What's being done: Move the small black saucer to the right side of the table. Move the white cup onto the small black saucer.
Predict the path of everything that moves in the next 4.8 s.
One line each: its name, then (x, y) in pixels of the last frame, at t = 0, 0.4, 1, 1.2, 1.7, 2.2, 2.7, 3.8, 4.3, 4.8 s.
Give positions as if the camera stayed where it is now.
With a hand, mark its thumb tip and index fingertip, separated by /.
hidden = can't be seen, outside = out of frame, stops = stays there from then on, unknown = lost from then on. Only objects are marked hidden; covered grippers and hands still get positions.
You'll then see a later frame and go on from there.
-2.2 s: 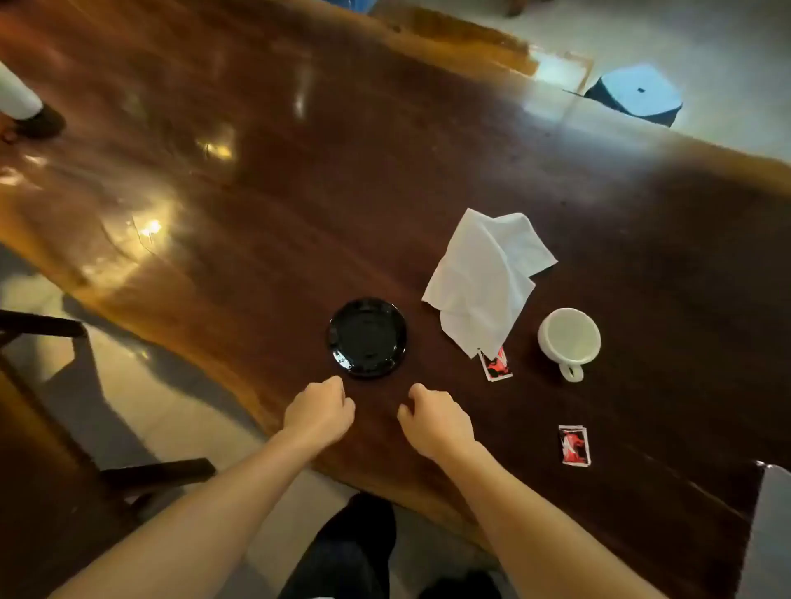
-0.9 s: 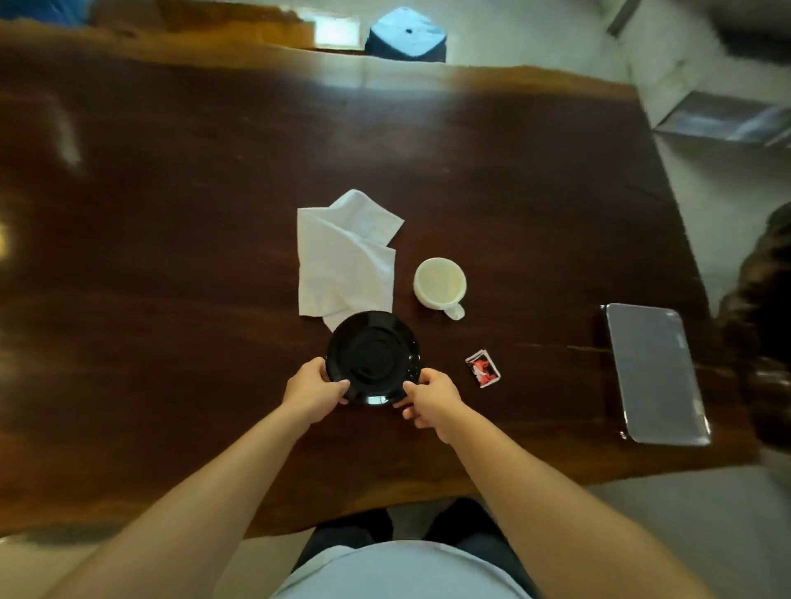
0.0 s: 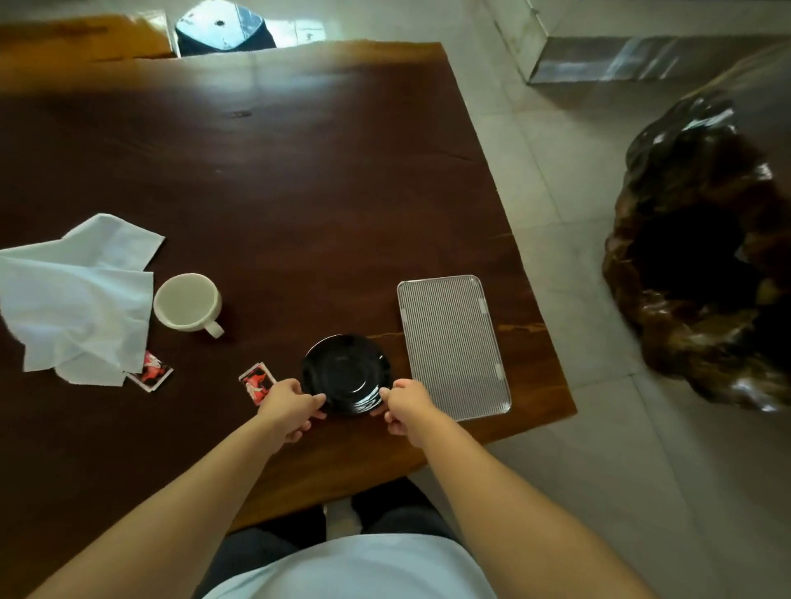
small black saucer: (346, 374) (356, 371) (365, 360) stops
white cup: (188, 303) (188, 303) (188, 303) (188, 303) (188, 303) (188, 303) (188, 303) (188, 303) (187, 306) (216, 330)
left hand: (320, 396)/(309, 401) (332, 389)/(323, 393) (343, 378)/(336, 381) (345, 381)/(336, 384) (349, 392)/(338, 387) (346, 400)/(344, 400) (247, 409)/(254, 407) (184, 346)/(176, 339) (197, 330)/(155, 302) (227, 351)/(199, 322)
right hand: (386, 392)/(388, 388) (394, 390)/(401, 382) (398, 379)/(397, 384) (399, 382)/(397, 388) (400, 388)/(399, 388) (401, 388)/(406, 389) (308, 372)/(306, 372) (236, 322)/(231, 283) (197, 325)/(199, 282) (224, 352)/(233, 310)

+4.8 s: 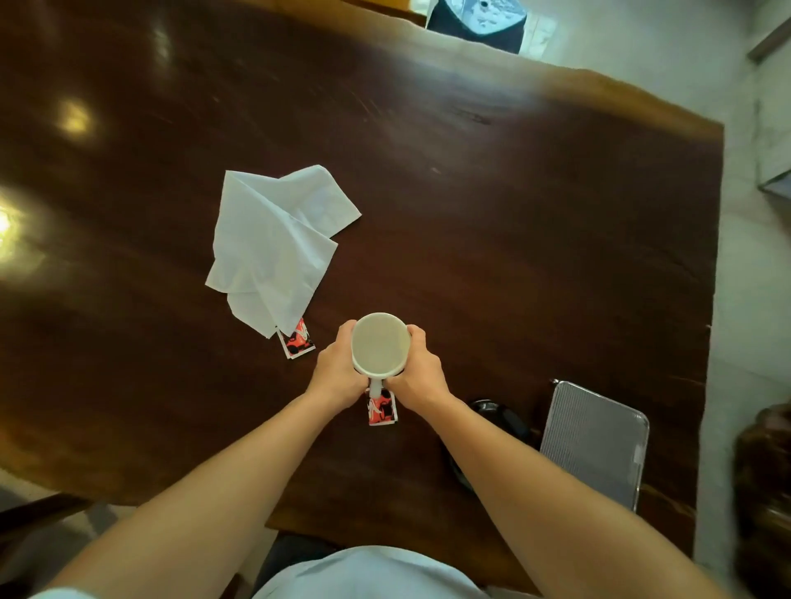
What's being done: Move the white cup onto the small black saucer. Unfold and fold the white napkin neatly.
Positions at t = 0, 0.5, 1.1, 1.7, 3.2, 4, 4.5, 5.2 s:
white cup: (379, 345) (453, 410) (520, 454) (510, 457) (501, 451) stops
left hand: (380, 371)/(367, 326) (450, 441)/(442, 388) (510, 484)/(511, 432) (503, 487)/(502, 435) (476, 474)/(476, 413) (358, 446)/(366, 445) (283, 399)/(292, 399) (261, 326)/(264, 320)
right hand: (378, 371)/(401, 330) (445, 436)/(473, 395) (513, 481)/(540, 442) (505, 488)/(533, 446) (513, 483)/(547, 432) (425, 418)/(417, 420) (331, 384)/(327, 388) (277, 333)/(289, 329)

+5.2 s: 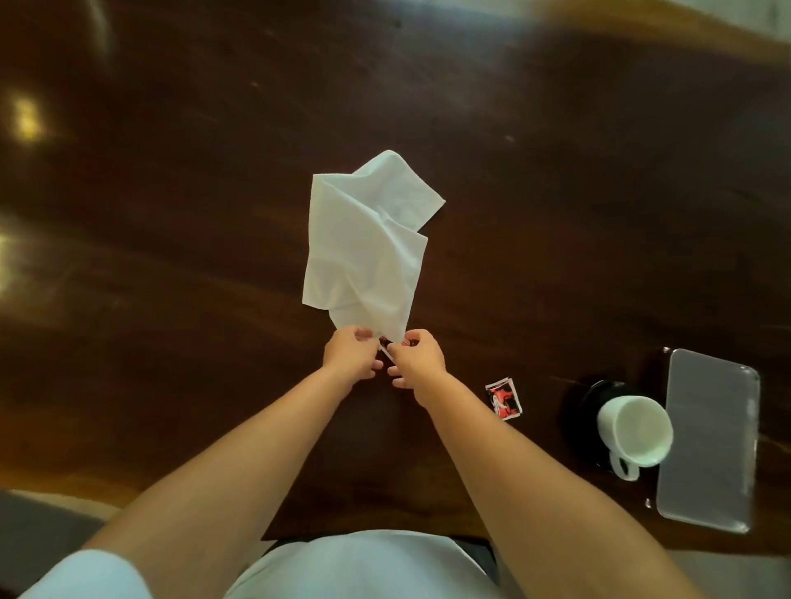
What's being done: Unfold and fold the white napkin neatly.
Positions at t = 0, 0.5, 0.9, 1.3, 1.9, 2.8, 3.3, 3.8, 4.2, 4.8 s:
white cloth napkin: (367, 245) (365, 244) (368, 257) (400, 276) (460, 302) (540, 290) (467, 158) (453, 237) (412, 326) (451, 250)
left hand: (372, 340)/(367, 331) (375, 333)/(376, 339) (397, 347)/(392, 345) (383, 292)/(392, 295) (345, 215)/(341, 222) (324, 263)/(327, 260) outside (232, 248)/(257, 246) (254, 370)/(272, 381) (301, 133)/(311, 125)
right hand: (392, 345)/(402, 338) (389, 334)/(382, 337) (388, 331)/(386, 333) (418, 330)/(421, 331) (579, 276)/(568, 275) (736, 239)/(763, 266) outside (622, 317)/(622, 320) (542, 427)/(534, 420) (661, 236)/(658, 232)

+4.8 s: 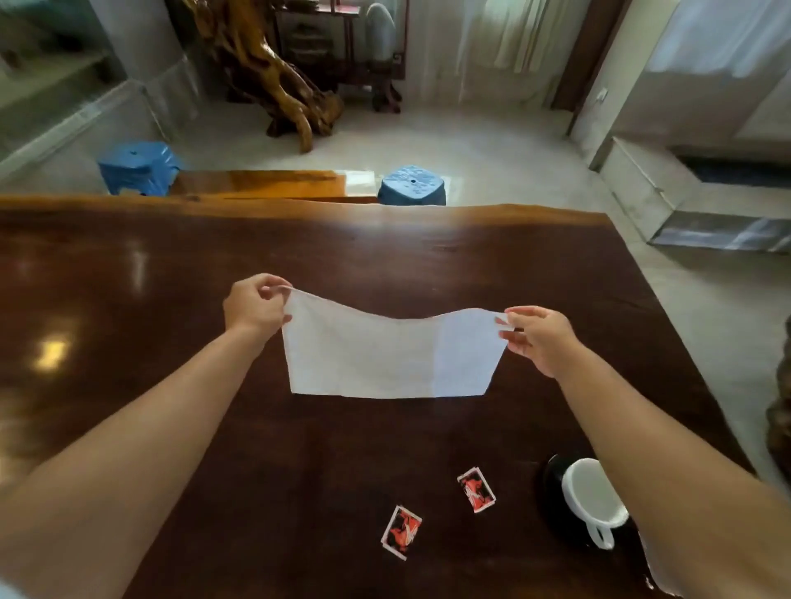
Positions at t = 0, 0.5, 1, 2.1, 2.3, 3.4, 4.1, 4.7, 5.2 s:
white cloth napkin: (393, 354) (381, 272) (348, 421) (354, 413) (354, 413) (361, 412) (319, 432) (325, 434) (327, 435)
left hand: (288, 293)/(293, 288) (245, 237)/(249, 235) (243, 445)/(247, 446) (253, 388)/(255, 401) (252, 387)/(253, 402) (312, 434)/(293, 404) (308, 493)/(269, 463) (277, 417)/(285, 398) (284, 416)/(289, 409)
right hand: (508, 317)/(505, 315) (508, 287)/(506, 282) (468, 461)/(468, 461) (425, 350)/(426, 362) (423, 346)/(426, 357) (399, 387)/(406, 364) (347, 460)/(370, 428) (364, 464)/(378, 434) (376, 456)/(376, 440)

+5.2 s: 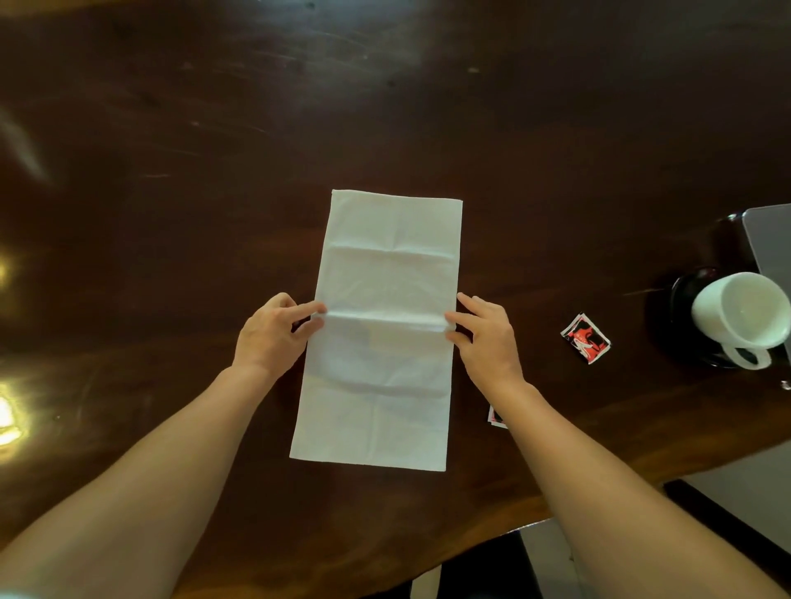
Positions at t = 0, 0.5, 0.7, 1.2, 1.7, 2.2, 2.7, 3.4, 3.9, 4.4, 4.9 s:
white cloth napkin: (384, 322) (384, 325) (387, 340) (386, 329) (582, 389) outside outside outside outside outside outside
left hand: (320, 315)/(321, 301) (321, 308)/(320, 306) (313, 314)/(315, 312) (272, 290)/(275, 278) (355, 215)/(320, 80) outside outside outside (757, 250)/(777, 145) outside outside
right hand: (456, 332)/(449, 312) (461, 325)/(450, 321) (475, 334)/(468, 324) (525, 294)/(516, 288) outside outside outside outside outside outside outside

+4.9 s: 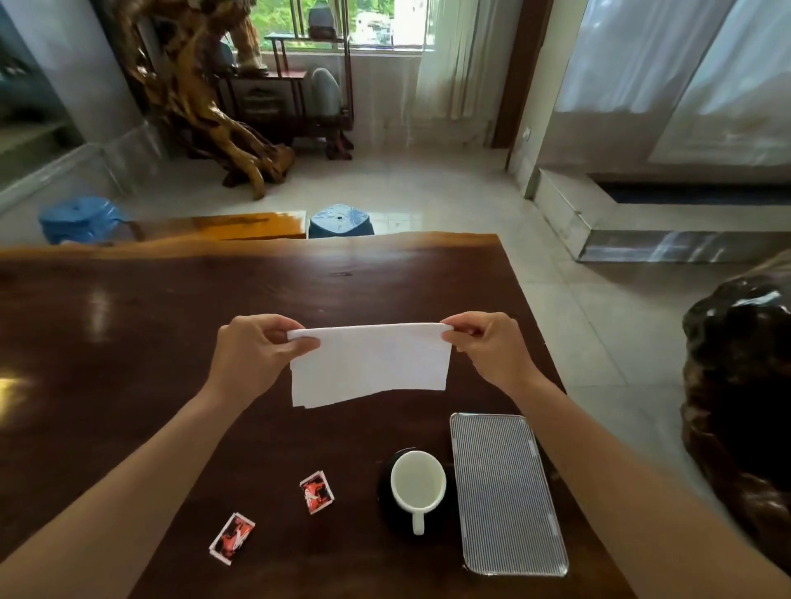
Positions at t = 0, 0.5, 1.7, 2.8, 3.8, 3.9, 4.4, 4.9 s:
white cloth napkin: (371, 359) (380, 348) (373, 378) (305, 372) (303, 391) (304, 391) (305, 397) (303, 389)
left hand: (313, 339)/(303, 332) (328, 305)/(332, 329) (310, 364)/(328, 371) (269, 365)/(261, 346) (271, 416)/(269, 420) (272, 415)/(270, 420) (278, 441)/(275, 445) (274, 413)/(283, 416)
right hand: (445, 334)/(442, 323) (455, 298)/(449, 307) (434, 332)/(425, 333) (356, 367)/(357, 343) (351, 409)/(357, 399) (355, 410)/(359, 400) (359, 406)/(361, 410) (339, 417)/(353, 399)

